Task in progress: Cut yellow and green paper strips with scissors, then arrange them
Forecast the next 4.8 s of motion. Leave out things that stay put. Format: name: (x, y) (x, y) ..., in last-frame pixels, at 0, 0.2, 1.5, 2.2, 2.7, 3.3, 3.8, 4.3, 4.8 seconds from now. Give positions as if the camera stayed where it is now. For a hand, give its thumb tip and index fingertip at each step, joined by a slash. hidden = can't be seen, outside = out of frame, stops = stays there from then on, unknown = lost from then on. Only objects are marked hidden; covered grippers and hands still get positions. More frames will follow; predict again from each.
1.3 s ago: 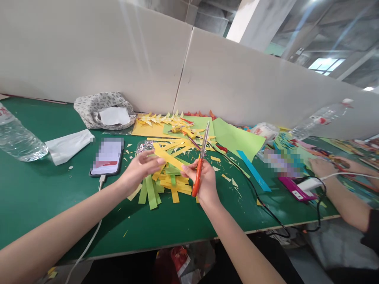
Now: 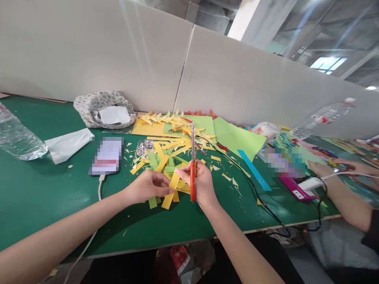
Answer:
red-handled scissors: (193, 163) (197, 162) (203, 163) (191, 169) (190, 168) (192, 168) (189, 169) (199, 166) (193, 168)
yellow paper strip: (171, 189) (173, 187) (173, 186) (169, 175) (167, 168) (172, 180) (172, 184) (176, 180) (172, 185)
left hand: (174, 190)/(171, 192) (175, 193)/(172, 193) (177, 191)/(175, 186) (161, 167)/(165, 156) (166, 167)/(166, 167) (170, 173)/(171, 176) (169, 178)/(171, 181) (170, 177)/(168, 177) (169, 171)/(170, 175)
right hand: (177, 172)/(187, 168) (180, 169)/(190, 167) (183, 169)/(194, 166) (172, 180)/(185, 174) (171, 179)/(184, 174) (173, 178)/(185, 173) (172, 178)/(182, 173) (180, 170)/(191, 170) (173, 177)/(186, 173)

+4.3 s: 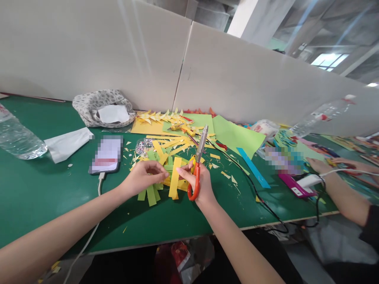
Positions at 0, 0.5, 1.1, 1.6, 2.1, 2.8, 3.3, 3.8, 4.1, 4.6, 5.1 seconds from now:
red-handled scissors: (197, 163) (192, 166) (195, 165) (201, 163) (191, 168) (174, 172) (174, 174) (175, 174) (175, 174) (175, 174) (190, 166)
yellow paper strip: (175, 177) (171, 182) (161, 188) (166, 161) (164, 158) (144, 142) (146, 143) (148, 144) (149, 144) (149, 144) (165, 158)
left hand: (169, 175)/(167, 175) (168, 169)/(169, 173) (171, 178)/(169, 179) (161, 158)/(160, 154) (169, 173)/(167, 173) (160, 158)/(158, 160) (160, 159)/(159, 161) (161, 160)/(161, 162) (161, 160)/(161, 162) (161, 160)/(161, 161) (171, 179)/(167, 176)
right hand: (178, 167)/(190, 168) (172, 174)/(185, 171) (175, 173)/(187, 169) (181, 167)/(191, 166) (172, 172)/(183, 172) (168, 179)/(180, 171) (167, 180)/(179, 173) (167, 180)/(180, 179) (166, 180)/(181, 180) (166, 180)/(182, 180) (178, 166)/(185, 172)

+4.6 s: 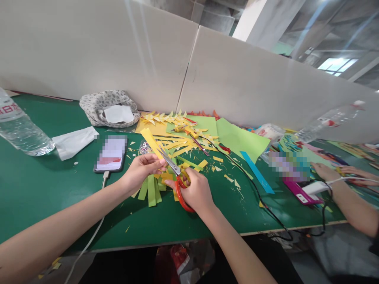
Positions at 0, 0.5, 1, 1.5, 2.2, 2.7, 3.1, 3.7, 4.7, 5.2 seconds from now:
red-handled scissors: (178, 175) (194, 168) (195, 168) (188, 172) (186, 175) (179, 178) (178, 175) (192, 170) (196, 168) (188, 171)
yellow paper strip: (153, 145) (169, 160) (177, 178) (169, 172) (166, 165) (167, 167) (167, 165) (165, 166) (167, 160) (165, 160)
left hand: (165, 161)/(165, 162) (174, 181)/(170, 177) (177, 184)/(174, 178) (168, 165)/(166, 165) (167, 163)/(164, 164) (167, 164)/(164, 165) (167, 165)/(165, 165) (167, 166)/(163, 165) (170, 168)/(168, 165) (170, 167)/(168, 169)
right hand: (170, 181)/(185, 182) (181, 167)/(188, 174) (176, 177)/(188, 173) (172, 183)/(182, 176) (173, 180)/(183, 172) (170, 184)/(183, 175) (170, 184)/(184, 179) (180, 171)/(193, 179) (175, 176)/(186, 172) (173, 178)/(182, 174)

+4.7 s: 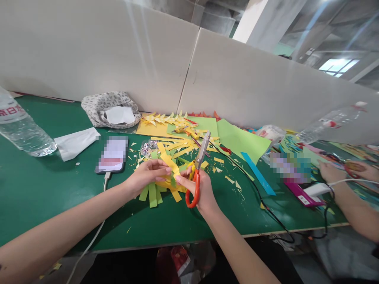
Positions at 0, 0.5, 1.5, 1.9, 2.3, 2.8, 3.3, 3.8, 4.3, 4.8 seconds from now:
red-handled scissors: (197, 170) (189, 173) (181, 176) (182, 176) (210, 161) (207, 159) (188, 144) (190, 137) (192, 144) (202, 156)
yellow paper strip: (169, 161) (166, 162) (158, 152) (158, 154) (167, 165) (169, 170) (168, 167) (167, 166) (170, 164) (171, 164)
green paper strip: hidden hidden hidden hidden hidden hidden hidden hidden (174, 136) (153, 152)
left hand: (171, 169)/(170, 166) (171, 168)/(170, 171) (165, 161)/(163, 164) (165, 161)/(164, 164) (169, 172)/(165, 156) (166, 167)/(168, 168) (168, 165)/(170, 156) (165, 163)/(166, 158) (170, 168)/(170, 147) (170, 166)/(166, 169)
right hand: (176, 177)/(188, 173) (174, 179)/(183, 176) (176, 185)/(186, 177) (176, 183)/(189, 183) (205, 163)/(214, 171) (208, 163)/(213, 160) (191, 148)/(195, 145) (195, 140)/(194, 137) (178, 156)/(185, 152) (191, 161)/(198, 158)

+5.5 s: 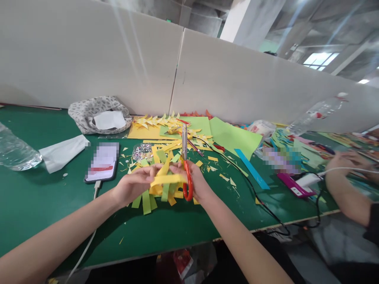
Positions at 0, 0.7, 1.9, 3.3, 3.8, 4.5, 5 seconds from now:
red-handled scissors: (185, 163) (198, 152) (175, 168) (197, 159) (196, 158) (200, 156) (201, 156)
yellow paper strip: (166, 179) (161, 154) (165, 170) (170, 162) (173, 168) stops
left hand: (155, 178)/(149, 183) (155, 167)/(150, 166) (162, 175)/(162, 164) (160, 171)/(158, 163) (163, 175)/(162, 171) stops
right hand: (172, 170)/(180, 167) (190, 155)/(195, 155) (165, 179)/(176, 171) (187, 156)/(183, 161) (181, 165)/(190, 161) (184, 162)/(194, 160) (186, 160)/(195, 160)

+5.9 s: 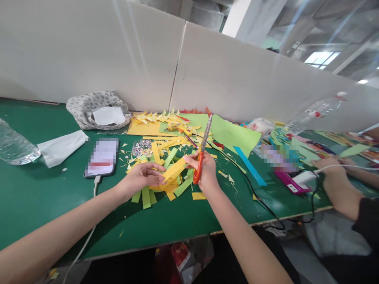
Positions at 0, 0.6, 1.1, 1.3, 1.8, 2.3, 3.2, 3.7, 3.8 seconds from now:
red-handled scissors: (201, 152) (205, 151) (203, 152) (204, 152) (201, 152) (190, 158) (176, 168) (170, 171) (170, 171)
yellow paper strip: (174, 170) (174, 172) (174, 173) (174, 174) (171, 162) (168, 162) (151, 149) (135, 145) (137, 143)
left hand: (166, 179)/(165, 171) (164, 170)/(163, 174) (169, 188)/(165, 189) (168, 188)/(166, 186) (166, 180)/(161, 173) (165, 174)/(161, 166) (159, 165)/(156, 165) (154, 160)/(152, 158) (154, 160)/(151, 159)
right hand: (185, 157)/(195, 155) (187, 158)/(197, 154) (184, 160)/(196, 156) (185, 160)/(196, 155) (184, 157)/(193, 156) (174, 163)/(183, 161) (166, 177)/(174, 167) (165, 179)/(174, 170) (165, 179)/(174, 171)

